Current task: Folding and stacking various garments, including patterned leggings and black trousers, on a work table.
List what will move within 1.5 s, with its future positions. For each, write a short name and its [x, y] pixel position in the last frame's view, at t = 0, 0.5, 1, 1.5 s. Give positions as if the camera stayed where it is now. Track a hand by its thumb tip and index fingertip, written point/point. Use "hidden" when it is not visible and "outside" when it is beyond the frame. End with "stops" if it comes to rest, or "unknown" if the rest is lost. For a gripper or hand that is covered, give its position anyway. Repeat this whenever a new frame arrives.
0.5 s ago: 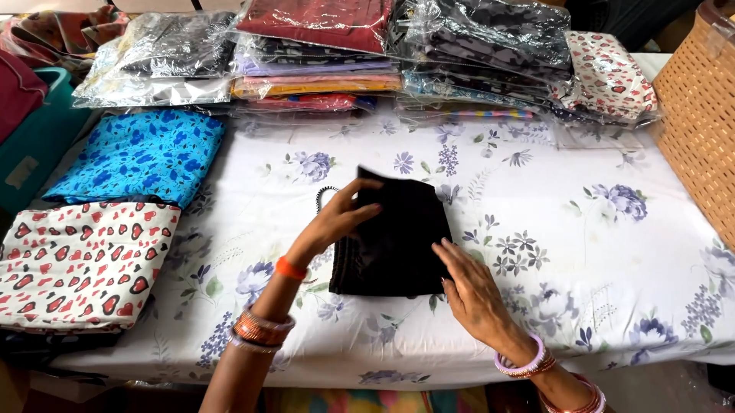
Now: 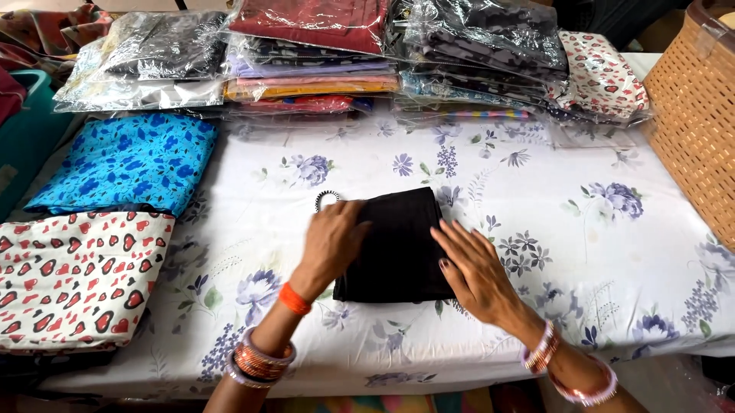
left hand: [369, 230]/[363, 206] [396, 235]/[380, 203] stops
right hand: [443, 265]/[435, 230] [415, 232]/[413, 200] [438, 211]/[437, 197] [443, 193]/[441, 178]

